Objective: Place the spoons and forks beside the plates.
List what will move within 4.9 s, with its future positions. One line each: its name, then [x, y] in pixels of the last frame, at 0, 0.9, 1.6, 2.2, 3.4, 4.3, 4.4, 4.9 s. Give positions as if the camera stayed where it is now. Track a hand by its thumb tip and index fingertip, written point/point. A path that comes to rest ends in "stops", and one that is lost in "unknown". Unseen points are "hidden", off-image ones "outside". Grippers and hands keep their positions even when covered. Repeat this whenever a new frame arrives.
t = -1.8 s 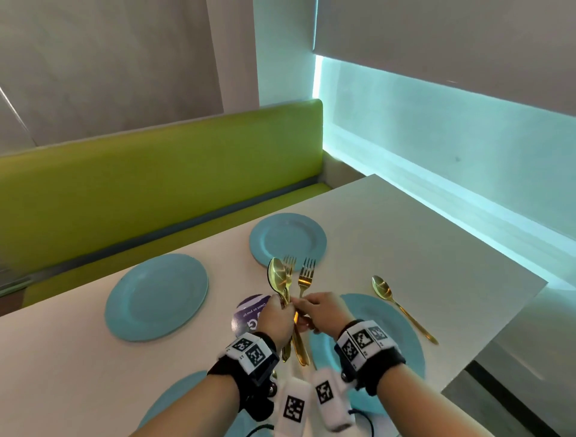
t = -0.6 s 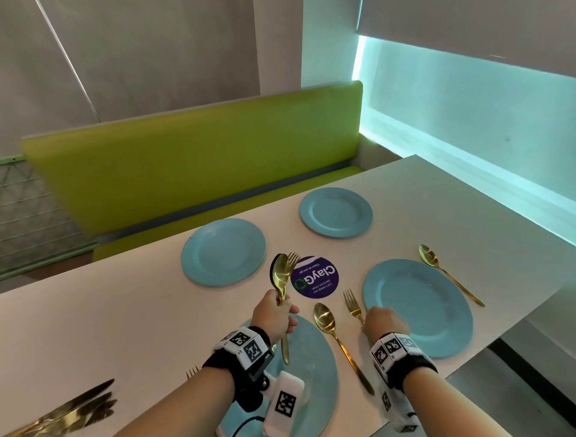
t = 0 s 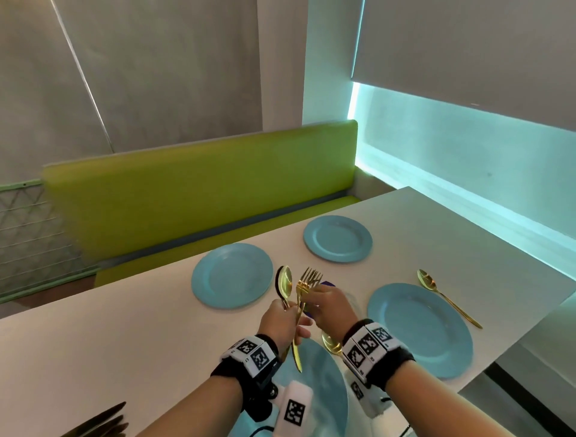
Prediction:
gold fork: [304, 293] [302, 269] [297, 248] [291, 236] [297, 244] stops
gold fork: hidden hidden [249, 235] [250, 235] hidden [303, 227] [302, 226] [295, 228]
gold spoon: hidden hidden hidden hidden hidden [375, 233] [371, 232] [364, 225]
gold spoon: [285, 296] [286, 264] [244, 231] [244, 231] hidden [303, 222] [302, 222] [294, 222]
left hand: [293, 306]/[300, 308] [293, 273]/[294, 275] [249, 236]/[251, 239] [247, 236]/[252, 240] [298, 245]/[301, 253] [297, 233]/[299, 233] [296, 232]/[298, 232] [289, 234]/[291, 234]
right hand: [306, 304]/[297, 305] [304, 284]/[301, 284] [307, 250]/[307, 253] [301, 238]/[298, 242] [303, 240]/[301, 243] [374, 234]/[380, 235] [372, 231]/[375, 233] [365, 224]/[373, 229]

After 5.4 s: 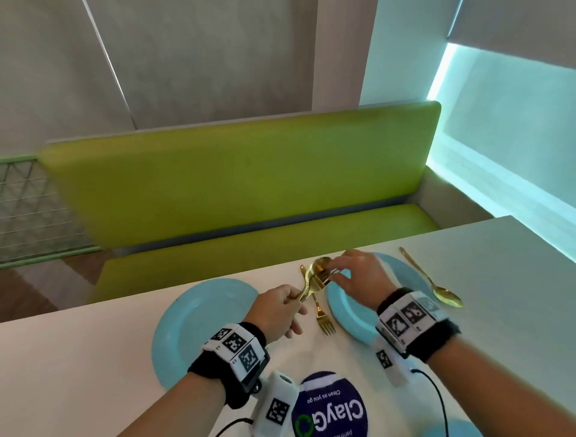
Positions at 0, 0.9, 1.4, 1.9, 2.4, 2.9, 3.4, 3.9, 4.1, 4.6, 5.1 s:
gold fork: [308, 292] [92, 419] [104, 339] [156, 318] [154, 323] [139, 343] [125, 362] [129, 337] [129, 334] [133, 348] [133, 348]
gold spoon: [311, 278] [142, 392] [268, 326] [275, 315] stops
left hand: [295, 301]/[306, 303] outside/[91, 400] [76, 356]/[102, 340] [131, 331]/[149, 323] [131, 335]/[148, 327] [107, 377]/[105, 344] [1, 385]/outside outside outside outside outside
right hand: [333, 275]/[328, 271] [181, 374]/[181, 369] [277, 323]/[281, 338] [283, 330]/[286, 318] [261, 283]/[270, 288] [117, 375]/[115, 379] [119, 351]/[126, 353] [123, 341]/[137, 331] [132, 333]/[138, 334] [88, 341]/[112, 338] outside

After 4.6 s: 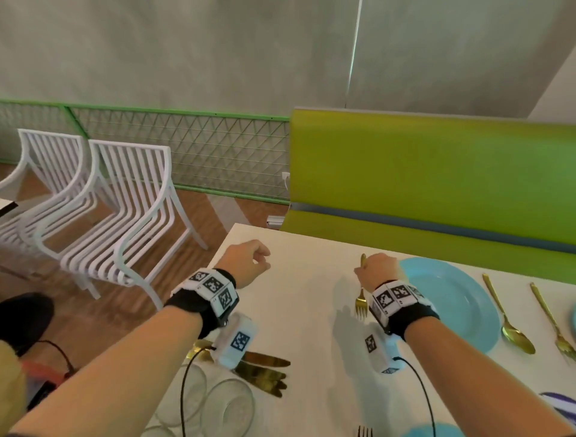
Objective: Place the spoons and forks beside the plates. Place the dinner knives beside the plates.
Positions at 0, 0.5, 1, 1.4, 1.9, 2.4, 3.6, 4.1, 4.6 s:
bunch of gold knives: [250, 367] [250, 367] [250, 367] [258, 356] [263, 340] [261, 326] [389, 400] [323, 359] [302, 361]
left hand: [269, 259]/[268, 253] [206, 303]/[208, 290] [196, 358]/[213, 324] [222, 352]/[240, 337] [225, 331]/[232, 327] [225, 329]/[230, 324] outside [314, 397]/[322, 411] [296, 388]/[301, 401]
right hand: [358, 267]/[368, 272] [339, 321]/[343, 327] [315, 357]/[323, 355] [323, 367]/[331, 365] [327, 366]/[334, 364] [330, 382]/[338, 379] [375, 436]/outside outside outside

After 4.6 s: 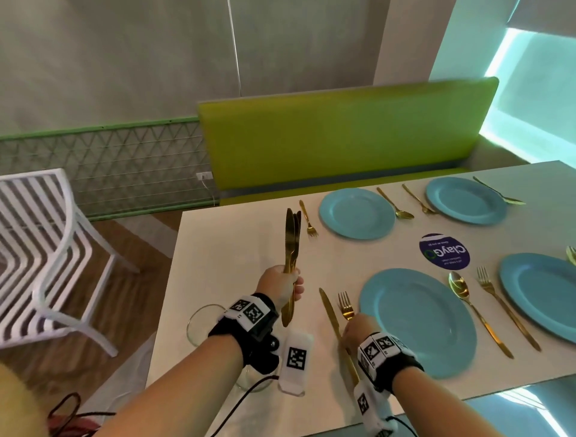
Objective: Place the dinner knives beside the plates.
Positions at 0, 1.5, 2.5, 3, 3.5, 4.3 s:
bunch of gold knives: [291, 261] [412, 232] [431, 239] hidden hidden hidden
gold dinner knife: [338, 333] [326, 313] stops
gold dinner knife: hidden [489, 288] [491, 296] [515, 337] [515, 337] hidden
gold dinner knife: hidden hidden hidden [434, 230] [465, 223] [420, 202]
gold dinner knife: hidden hidden hidden [420, 218] [424, 211] [370, 179]
left hand: [295, 268]/[302, 272] [404, 251]/[414, 253] [423, 255]/[428, 255] [423, 227]/[430, 234] [422, 224]/[428, 230] [369, 190]/[378, 187]
right hand: [347, 336]/[348, 335] [486, 293]/[488, 300] [489, 292]/[494, 295] [448, 227]/[437, 223] [429, 235]/[423, 236] [416, 202]/[428, 199]

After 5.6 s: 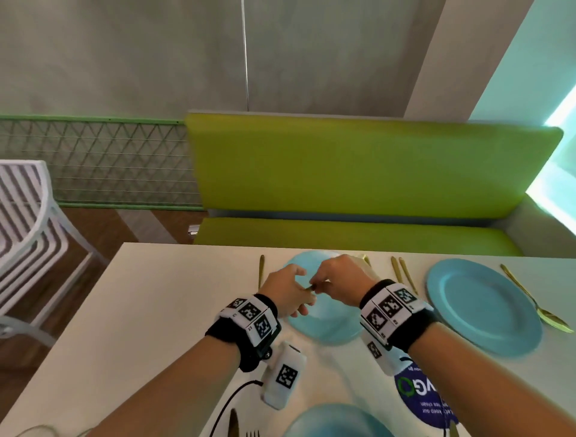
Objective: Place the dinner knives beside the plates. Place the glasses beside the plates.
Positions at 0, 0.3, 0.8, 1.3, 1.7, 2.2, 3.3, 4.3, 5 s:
gold dinner knife: [312, 287] [258, 288] [237, 308] [249, 288] [251, 285] [247, 295] stops
clear drinking glass: hidden hidden hidden hidden hidden hidden outside outside [375, 433]
left hand: [314, 296]/[307, 271] [249, 282]/[229, 257] [157, 278]/[153, 270] [160, 285]/[160, 278] [154, 289]/[155, 282] [176, 296]/[178, 286] outside outside outside/[362, 378]
right hand: [314, 284]/[309, 284] [273, 299]/[276, 297] [228, 309]/[240, 300] [244, 288]/[255, 282] [240, 276]/[262, 257] [245, 293]/[244, 307] outside outside outside

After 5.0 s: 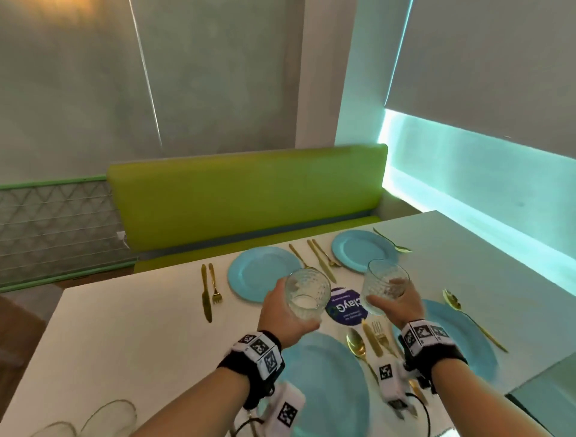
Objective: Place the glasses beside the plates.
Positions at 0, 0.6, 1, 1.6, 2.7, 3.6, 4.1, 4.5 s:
clear drinking glass: [384, 285] [428, 255] [423, 261] [421, 263] [427, 265] stops
clear drinking glass: [307, 294] [354, 248] [355, 243] [349, 240] [368, 236] [365, 275] [367, 276] [357, 279]
left hand: [321, 321]/[297, 281] [365, 266]/[341, 242] [367, 260]/[343, 241] [360, 255]/[337, 238] [381, 252]/[358, 232] [346, 276]/[329, 261] [335, 279]/[324, 268] [286, 299]/[282, 288]
right hand: [366, 300]/[387, 285] [415, 262]/[434, 259] [411, 267]/[433, 267] [409, 269]/[430, 269] [366, 255]/[364, 235] [355, 289]/[366, 274] [357, 290]/[379, 268] [328, 301]/[341, 282]

